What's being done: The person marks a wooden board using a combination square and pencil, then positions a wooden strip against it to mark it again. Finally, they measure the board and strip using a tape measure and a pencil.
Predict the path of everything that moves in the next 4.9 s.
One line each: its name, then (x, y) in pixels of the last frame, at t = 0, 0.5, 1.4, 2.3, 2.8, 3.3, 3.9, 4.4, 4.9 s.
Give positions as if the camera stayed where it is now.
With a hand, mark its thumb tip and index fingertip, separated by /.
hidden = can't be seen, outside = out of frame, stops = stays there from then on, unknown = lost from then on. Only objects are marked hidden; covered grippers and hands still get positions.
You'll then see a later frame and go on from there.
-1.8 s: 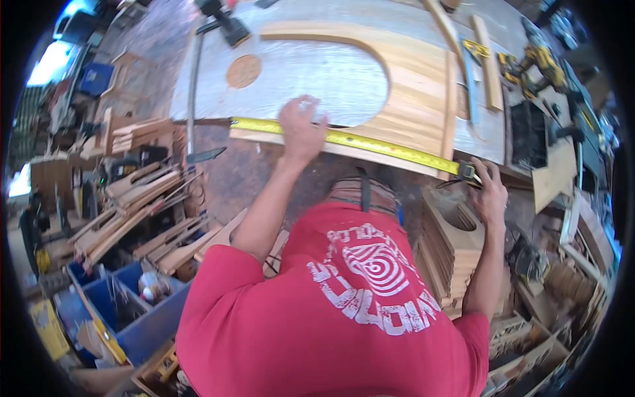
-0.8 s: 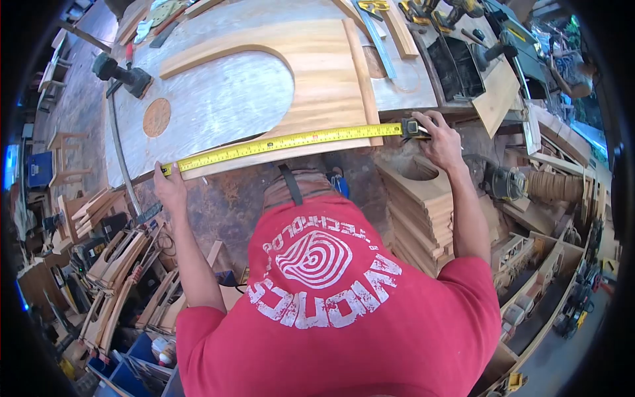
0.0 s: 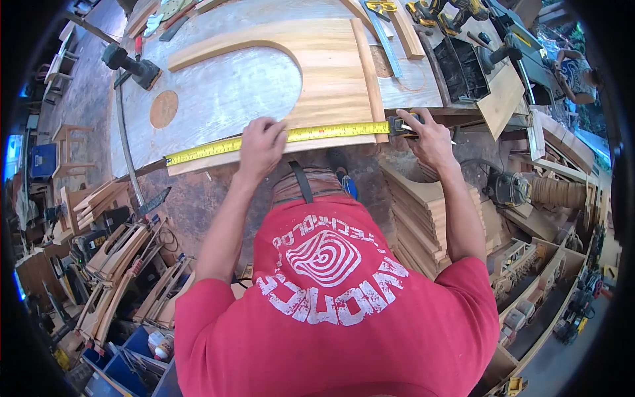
yellow and black tape measure: (398, 126) (396, 124) (398, 123) (412, 124) stops
wooden pencil: (409, 128) (407, 131) (413, 128) (394, 126) (387, 135) stops
left hand: (284, 136)/(283, 127) (326, 133)/(317, 127) (329, 131)/(319, 126) (330, 131)/(320, 125) (336, 130)/(327, 122) stops
right hand: (409, 140)/(400, 112) (411, 137)/(396, 112) (411, 142)/(408, 106) (367, 121)/(367, 122) (356, 137)/(364, 137) stops

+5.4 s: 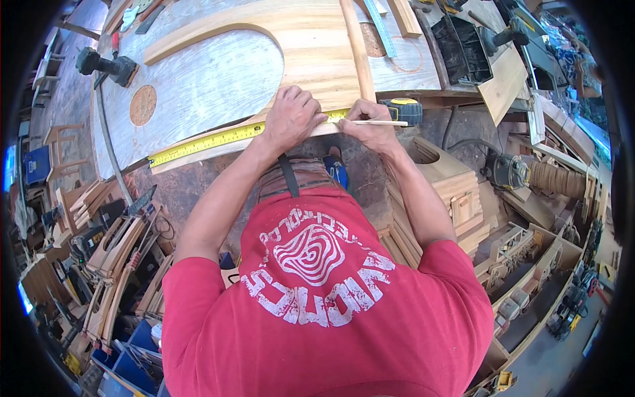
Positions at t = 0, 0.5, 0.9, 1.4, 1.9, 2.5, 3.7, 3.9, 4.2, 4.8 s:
yellow and black tape measure: (403, 111) (399, 112) (401, 88) (374, 4) outside outside outside outside outside (378, 3)
wooden pencil: (375, 122) (412, 130) (412, 99) (377, 3) outside outside outside outside outside outside
left hand: (324, 120)/(314, 112) (325, 119)/(315, 111) (322, 84)/(310, 79) (304, 1)/(292, 3) (305, 1)/(294, 1) outside outside outside outside (146, 59)/(140, 60)
right hand: (342, 123)/(352, 123) (412, 135)/(415, 109) (411, 106)/(410, 73) (383, 14)/outside (387, 5)/outside (385, 10)/outside (316, 6)/(320, 5) (311, 0)/(317, 2) outside outside

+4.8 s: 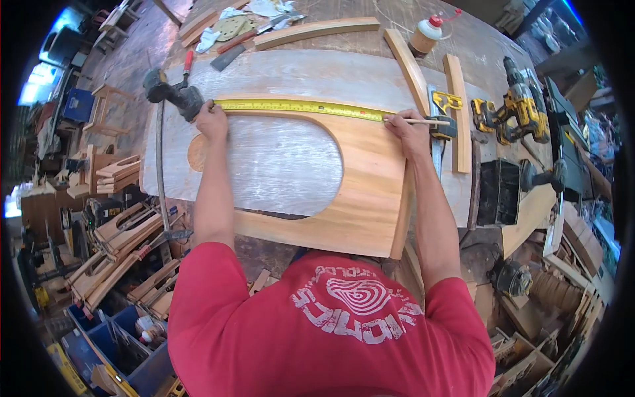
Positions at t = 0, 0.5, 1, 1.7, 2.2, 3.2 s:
left hand: (217, 105)/(210, 101) (290, 96)/(282, 84) (378, 115)/(371, 110) stops

